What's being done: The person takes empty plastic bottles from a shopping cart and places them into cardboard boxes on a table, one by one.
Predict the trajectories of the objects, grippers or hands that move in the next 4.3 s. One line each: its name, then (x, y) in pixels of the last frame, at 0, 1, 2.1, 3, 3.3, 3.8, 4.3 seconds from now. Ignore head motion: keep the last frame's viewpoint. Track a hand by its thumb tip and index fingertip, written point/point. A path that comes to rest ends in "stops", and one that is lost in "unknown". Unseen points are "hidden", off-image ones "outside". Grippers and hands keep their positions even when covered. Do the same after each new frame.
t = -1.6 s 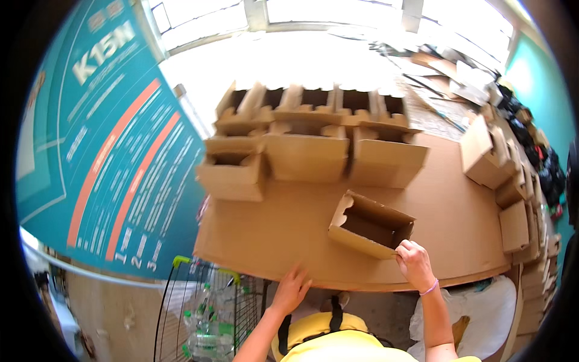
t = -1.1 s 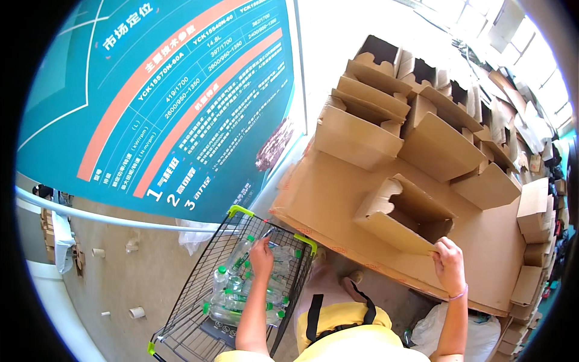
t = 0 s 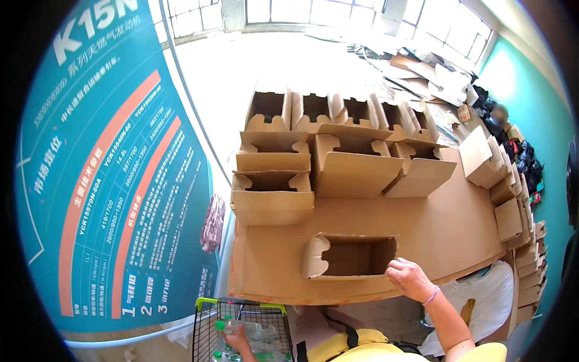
small brown cardboard box: (353, 257) (362, 272) (354, 279) (334, 273) (283, 242) (265, 231) (266, 231)
clear plastic bottle with green cap: (240, 329) (391, 271) (356, 274) hidden hidden hidden hidden
left hand: (242, 325)/(225, 324) (381, 291)/(385, 260) (338, 291)/(322, 265) (304, 288)/(329, 258) (251, 258)/(272, 226) (231, 251)/(246, 217) (370, 289)/(378, 261)
right hand: (389, 278)/(393, 276) (395, 291)/(396, 289) (377, 287)/(384, 267) (359, 276)/(357, 272) (305, 250)/(309, 243) (314, 261)/(315, 245) (479, 239)/(485, 233)

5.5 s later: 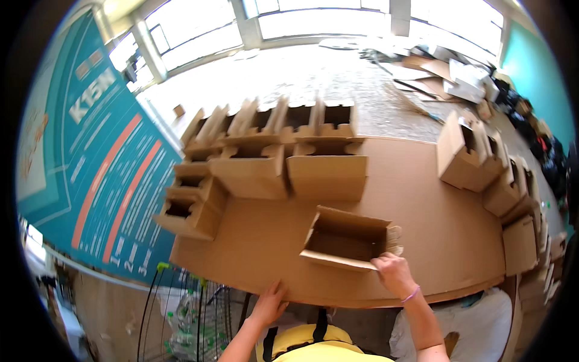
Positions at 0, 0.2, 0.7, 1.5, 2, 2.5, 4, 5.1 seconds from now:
small brown cardboard box: (349, 239) (266, 258) (223, 255) (227, 257) (234, 266) (229, 267) (240, 233) (237, 200)
clear plastic bottle with green cap: hidden hidden (198, 326) (176, 308) (231, 256) (252, 273) hidden hidden
left hand: (283, 304)/(283, 287) (234, 301)/(230, 294) (204, 331)/(201, 327) (176, 322)/(171, 311) (228, 274)/(228, 245) (237, 276)/(246, 256) (238, 243)/(251, 220) (281, 291)/(286, 264)
right hand: (381, 269)/(378, 267) (319, 281)/(313, 275) (279, 279)/(270, 269) (275, 289)/(270, 280) (276, 291)/(276, 290) (264, 294)/(265, 290) (283, 240)/(289, 238) (450, 175)/(459, 166)

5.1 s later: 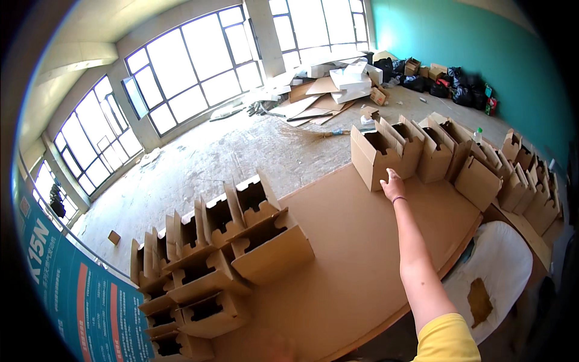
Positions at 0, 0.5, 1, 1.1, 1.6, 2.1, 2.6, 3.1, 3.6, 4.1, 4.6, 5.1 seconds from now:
large brown cardboard box: (375, 157) (381, 158) (381, 226) (370, 247) (241, 361) (241, 361) outside outside (235, 361) (240, 360) (241, 356) (249, 354)
green-capped bottle with green label: hidden hidden hidden hidden hidden outside outside outside (270, 348) (248, 356) stops
left hand: (303, 361)/(291, 339) outside/(303, 344) (320, 357)/(308, 339) (323, 358)/(307, 339) outside outside outside outside/(216, 358) (260, 352)/(259, 345) outside/(195, 359) outside outside
right hand: (381, 180)/(386, 167) (374, 185)/(379, 174) (413, 254)/(416, 245) (407, 272)/(411, 266) (307, 361)/(306, 357) outside/(295, 359) outside/(280, 361) outside outside outside/(304, 361) outside/(297, 358) outside/(293, 354)

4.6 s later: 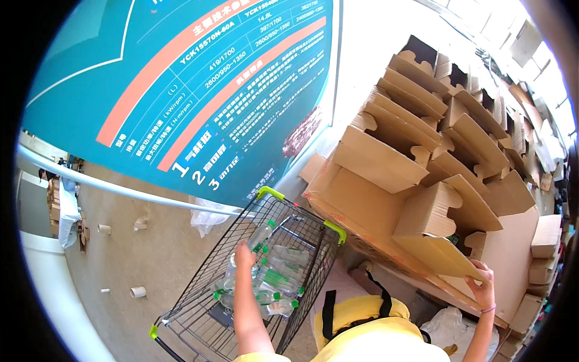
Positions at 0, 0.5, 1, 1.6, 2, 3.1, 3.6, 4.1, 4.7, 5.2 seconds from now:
large brown cardboard box: (445, 228) (446, 233) (445, 233) (449, 233) (450, 232) (468, 241) (456, 235) (463, 242) (495, 254) (522, 229)
clear plastic bottle with green cap: (260, 237) (265, 238) (269, 245) (276, 245) (479, 235) (460, 231) hidden hidden hidden hidden
left hand: (253, 253)/(246, 242) (269, 252)/(256, 241) (275, 255)/(260, 246) (279, 249)/(272, 228) (468, 257)/(483, 223) (434, 219)/(463, 183) (408, 249)/(447, 212) (417, 253)/(457, 232) (469, 275)/(492, 256) (502, 263)/(516, 241)
right hand: (465, 279)/(467, 272) (466, 295)/(469, 267) (466, 293)/(466, 264) (458, 287)/(457, 260) (450, 276)/(450, 271) (464, 257)/(482, 245) (464, 257)/(464, 250) (474, 256)/(463, 261) (489, 264)/(490, 270) (511, 243)/(507, 234)

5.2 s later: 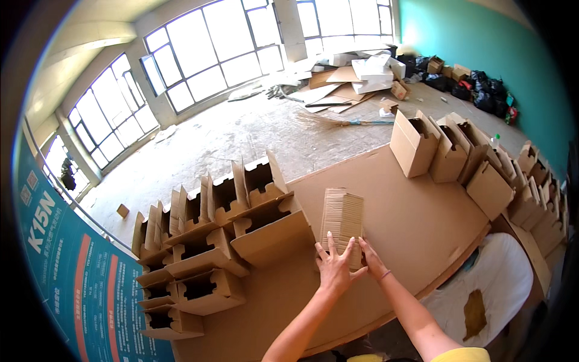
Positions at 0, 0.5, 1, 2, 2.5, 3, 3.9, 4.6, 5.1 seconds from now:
large brown cardboard box: (342, 226) (328, 176) (312, 171) stops
large brown cardboard box: (413, 144) (413, 144) (413, 144) (391, 229) (287, 341) (255, 339) (278, 322) (265, 332) (257, 337)
green-capped bottle with green label: hidden hidden hidden hidden hidden hidden outside outside (276, 334)
left hand: (363, 270)/(353, 238) (337, 201)/(321, 188) (320, 192)/(304, 176) (342, 323)/(326, 301) outside outside/(236, 361) outside outside (261, 350)/(264, 326)
right hand: (359, 239)/(354, 233) (349, 203)/(339, 196) (417, 157)/(424, 134) (420, 265)/(425, 267) (348, 338)/(334, 347) (313, 337)/(306, 337) (324, 340)/(308, 336) (314, 347)/(305, 344) (307, 351)/(304, 348)

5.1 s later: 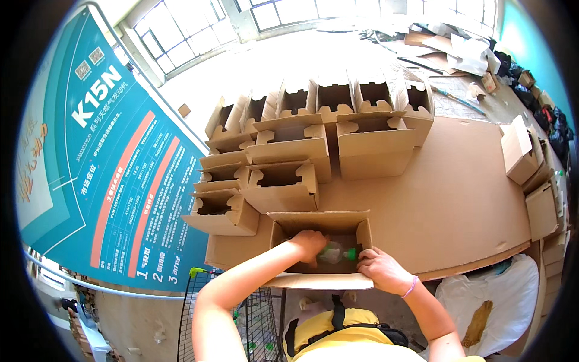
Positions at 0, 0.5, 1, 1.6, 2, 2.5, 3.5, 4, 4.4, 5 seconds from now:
large brown cardboard box: (320, 248) (323, 244) (330, 234) (350, 228) (350, 231) (336, 232) (319, 241) (321, 242) (318, 242) (325, 241)
green-capped bottle with green label: (333, 253) (326, 240) (326, 240) (326, 240) (326, 240) (326, 240) (326, 240) (326, 240) (326, 240) hidden
clear plastic bottle with green cap: (215, 326) (215, 326) (215, 326) (215, 326) (217, 327) (172, 298) (322, 261) (323, 259) hidden hidden
left hand: (313, 266)/(325, 241) (325, 241)/(328, 223) (221, 313)/(216, 309) (235, 343)/(225, 338) (233, 343)/(232, 340) (175, 308)/(169, 307) (297, 260)/(305, 255) (277, 279)/(283, 238) (288, 243)/(266, 213) (291, 268)/(307, 224)
right hand: (366, 278)/(364, 274) (369, 274)/(364, 270) (375, 266)/(368, 261) (394, 260)/(387, 253) (391, 264)/(383, 257) (372, 272)/(366, 260) (359, 278)/(355, 268) (358, 275)/(355, 265) (357, 252)/(377, 226) (367, 242)/(376, 224)

